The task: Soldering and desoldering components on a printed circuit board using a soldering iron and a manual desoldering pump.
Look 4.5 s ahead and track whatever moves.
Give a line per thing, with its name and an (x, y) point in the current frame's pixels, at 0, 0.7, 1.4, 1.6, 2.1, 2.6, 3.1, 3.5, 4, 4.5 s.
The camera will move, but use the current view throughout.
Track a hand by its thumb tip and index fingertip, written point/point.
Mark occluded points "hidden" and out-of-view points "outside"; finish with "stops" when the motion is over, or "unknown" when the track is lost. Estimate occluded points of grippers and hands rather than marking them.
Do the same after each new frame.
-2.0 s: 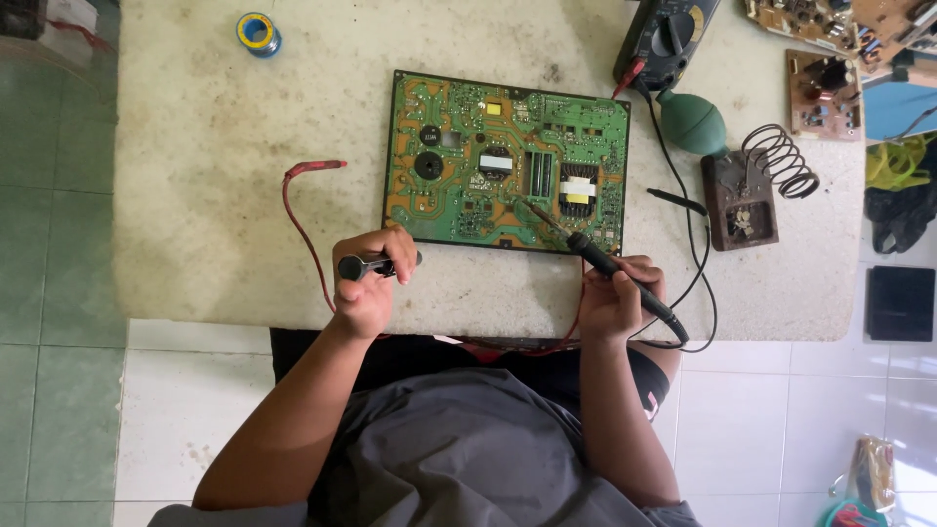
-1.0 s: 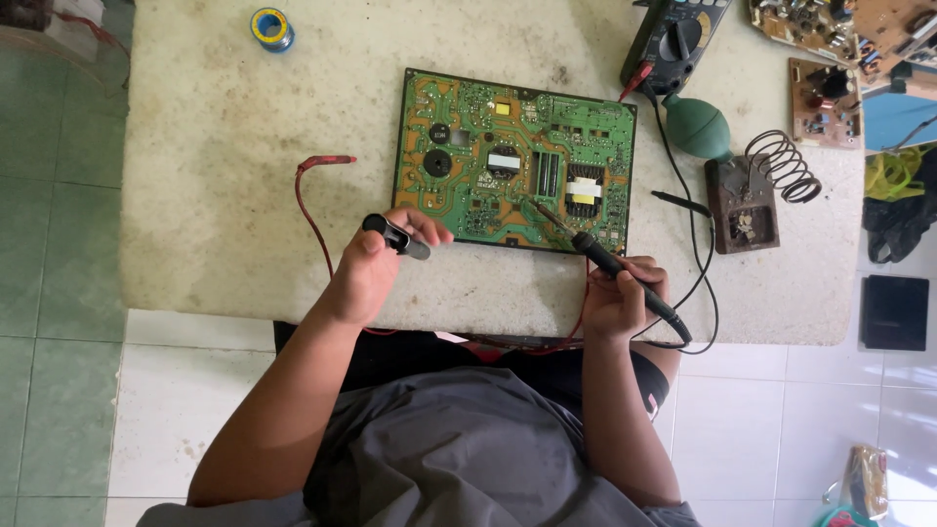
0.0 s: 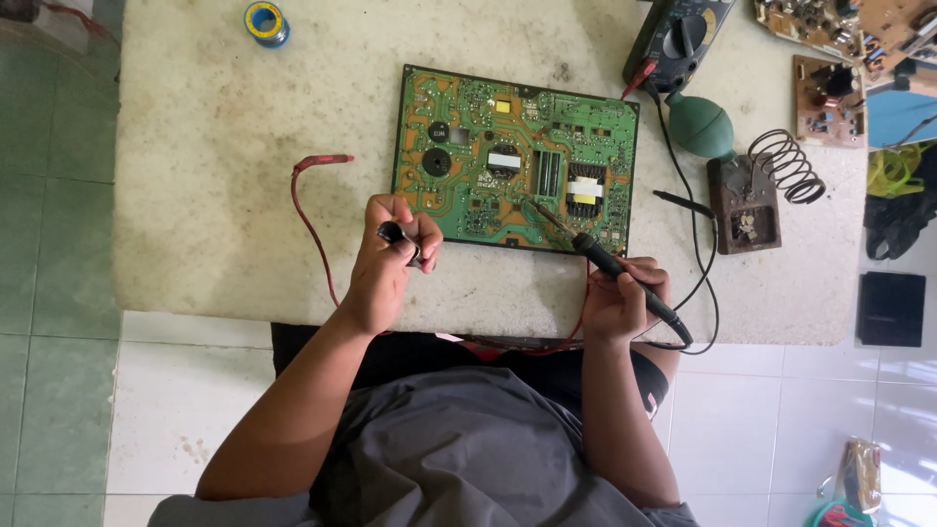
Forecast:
black soldering iron: (609, 265) (560, 261) (560, 265) (559, 266) (566, 264) (573, 266) (571, 264) stops
black desoldering pump: (401, 244) (394, 238) (391, 191) (395, 190) (390, 196) (389, 263) (395, 261) (393, 242) (380, 227) (357, 230)
left hand: (410, 240)/(404, 220) (424, 249)/(414, 234) (414, 185)/(403, 181) (420, 184)/(407, 179) (422, 188)/(413, 185) (371, 288)/(411, 278) (384, 271)/(425, 267) (401, 243)/(407, 227) (406, 236)/(398, 223) (392, 235)/(382, 224)
right hand: (621, 278)/(631, 280) (563, 267)/(568, 265) (560, 268)/(565, 271) (561, 268)/(567, 271) (573, 271)/(576, 272) (580, 273)/(586, 274) (580, 273)/(587, 273) (579, 272)/(585, 274) (580, 274)/(587, 274) (575, 271)/(577, 268)

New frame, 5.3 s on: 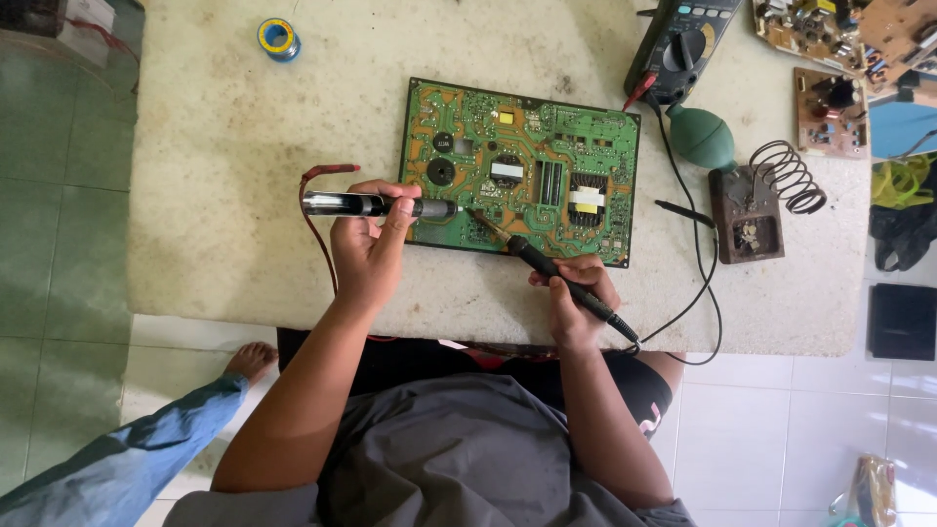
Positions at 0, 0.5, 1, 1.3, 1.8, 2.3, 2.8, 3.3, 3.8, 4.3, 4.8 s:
black desoldering pump: (381, 206) (388, 205) (384, 217) (408, 266) (395, 251) (398, 254) (392, 271) (390, 245) (385, 221) (391, 202) (390, 190)
left hand: (403, 200)/(395, 195) (407, 197)/(401, 195) (413, 209)/(410, 213) (438, 271)/(430, 272) (429, 251)/(423, 263) (419, 266)/(424, 272) (351, 277)/(417, 291) (389, 235)/(398, 231) (405, 238)/(397, 217) (422, 221)/(406, 187) (415, 197)/(401, 178)
right hand: (542, 276)/(552, 274) (542, 276)/(552, 278) (571, 275)/(575, 274) (577, 276)/(582, 275) (577, 277)/(580, 275) (579, 276)/(582, 276) (578, 277)/(581, 275) (579, 277)/(582, 275) (578, 274)/(582, 274) (547, 272)/(560, 274) (546, 273)/(559, 275)

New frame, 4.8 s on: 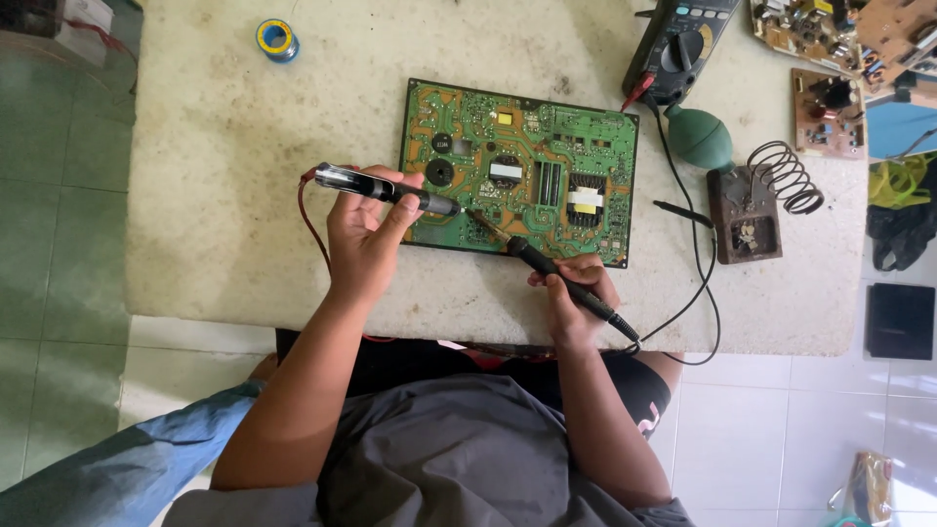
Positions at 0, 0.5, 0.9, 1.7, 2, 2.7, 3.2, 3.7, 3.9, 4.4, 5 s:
black soldering iron: (552, 272) (551, 272) (550, 271) (568, 268) (570, 269) (568, 268) (567, 269) (568, 269) (568, 269) (569, 270) (576, 274)
black desoldering pump: (389, 192) (393, 190) (397, 188) (391, 248) (373, 242) (375, 238) (385, 239) (388, 260) (388, 261) (395, 269) (382, 238)
left hand: (415, 199)/(400, 180) (418, 195)/(403, 179) (422, 193)/(407, 178) (425, 259)/(420, 261) (404, 240)/(398, 255) (412, 238)/(405, 252) (370, 239)/(404, 262) (350, 254)/(407, 274) (362, 259)/(411, 276) (407, 271)/(416, 269) (412, 250)/(406, 242)
right hand: (545, 274)/(558, 276) (542, 273)/(555, 277) (541, 274)/(556, 279) (580, 275)/(583, 276) (581, 274)/(585, 276) (578, 273)/(582, 276) (578, 274)/(582, 276) (579, 275)/(583, 277) (580, 275)/(583, 277) (581, 275)/(584, 276) (590, 280)/(592, 279)

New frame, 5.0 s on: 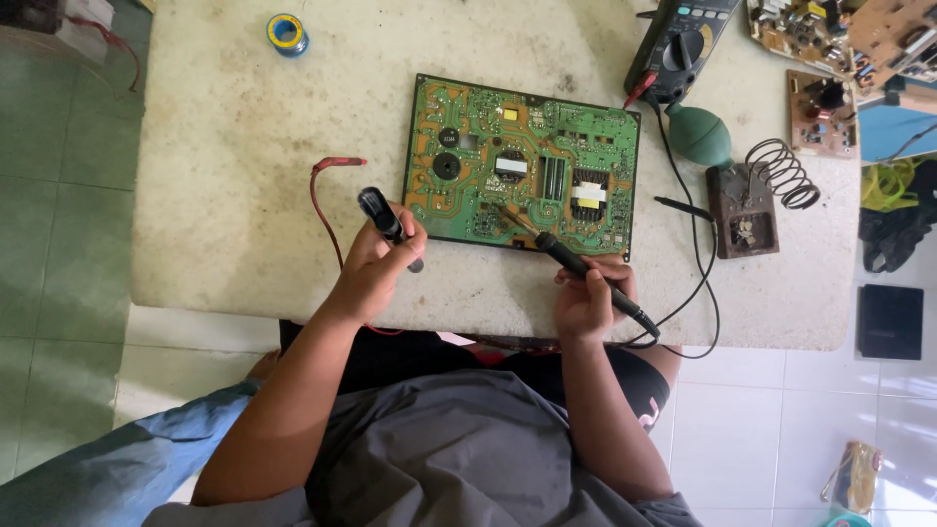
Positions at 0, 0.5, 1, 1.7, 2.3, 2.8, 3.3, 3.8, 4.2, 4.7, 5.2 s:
black soldering iron: (580, 268) (607, 277) (633, 294) (631, 299) (632, 299) (635, 298) (801, 333) (829, 274) (827, 232) (806, 226) (798, 224)
black desoldering pump: (391, 228) (380, 239) (390, 247) (496, 204) (507, 198) (465, 228) (455, 266) (458, 261) (462, 264) (462, 264) (453, 253)
left hand: (420, 241)/(414, 234) (411, 246)/(402, 230) (422, 256)/(423, 239) (529, 208)/(524, 206) (537, 200)/(530, 198) (497, 235)/(492, 228) (483, 276)/(481, 263) (481, 272)/(476, 259) (484, 274)/(480, 261) (485, 273)/(475, 260) (480, 265)/(472, 250)
right hand: (594, 273)/(595, 273) (629, 291)/(630, 288) (636, 304)/(646, 302) (630, 306)/(640, 313) (629, 304)/(636, 312) (647, 314)/(644, 309) (800, 367)/(799, 370) (834, 282)/(840, 287) (822, 225)/(834, 230) (796, 207)/(814, 217) (738, 259)/(763, 260)

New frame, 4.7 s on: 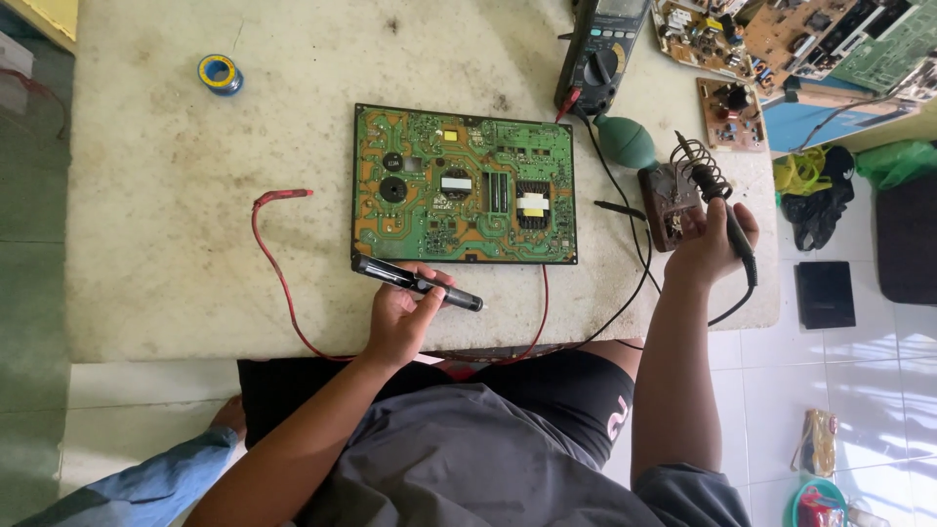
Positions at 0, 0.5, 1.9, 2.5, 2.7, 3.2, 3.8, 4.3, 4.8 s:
black desoldering pump: (419, 284) (408, 275) (439, 84) stops
red multimeter probe: (286, 193) (286, 193) (286, 193) (286, 193) (288, 201) (342, 237) (453, 268) stops
black multimeter probe: (619, 209) (619, 209) (620, 216) (584, 270) (584, 271) (577, 271) (543, 284) (532, 287) (528, 287)
left hand: (441, 291)/(431, 279) (433, 283)/(425, 269) (512, 163)/(525, 98) (303, 220)/(261, 180) (314, 205)/(299, 180) (332, 240)/(346, 224) (480, 268)/(478, 262) (475, 263)/(477, 263) (475, 260)/(478, 261)
right hand: (718, 201)/(734, 208) (674, 252)/(696, 251) (615, 215)/(620, 205) (594, 267)/(593, 266) (596, 268)/(595, 264) (595, 279)/(586, 269) (541, 281)/(550, 291) (526, 285)/(534, 293) (525, 283)/(533, 292)

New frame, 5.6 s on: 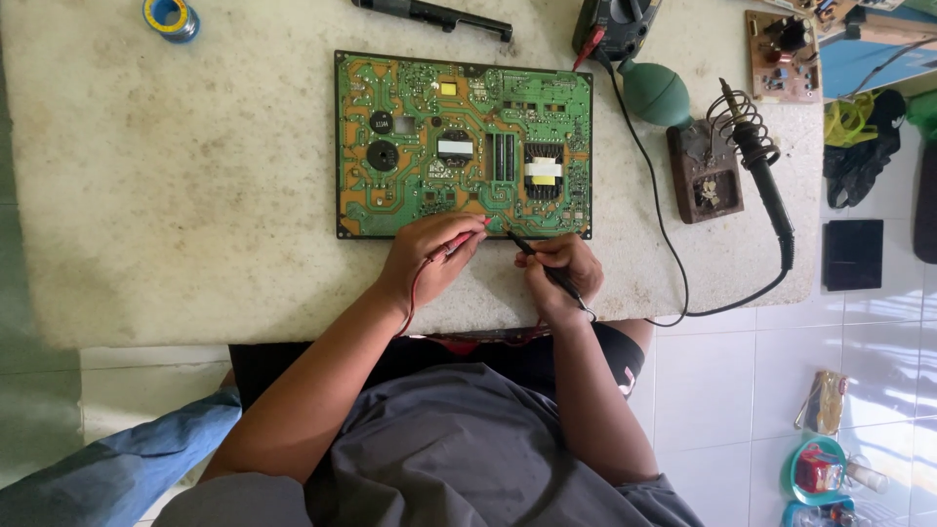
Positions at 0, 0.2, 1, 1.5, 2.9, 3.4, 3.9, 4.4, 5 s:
black multimeter probe: (536, 258) (536, 258) (536, 259) (531, 253) (531, 253) (531, 253) (546, 249) (541, 227) (539, 227)
right hand: (532, 255)/(541, 266) (532, 255)/(539, 264) (529, 255)/(539, 266) (523, 251)/(531, 257) (526, 249)/(533, 255) (526, 249)/(533, 256) (543, 250)/(551, 252) (536, 223)/(541, 232) (537, 223)/(542, 232)

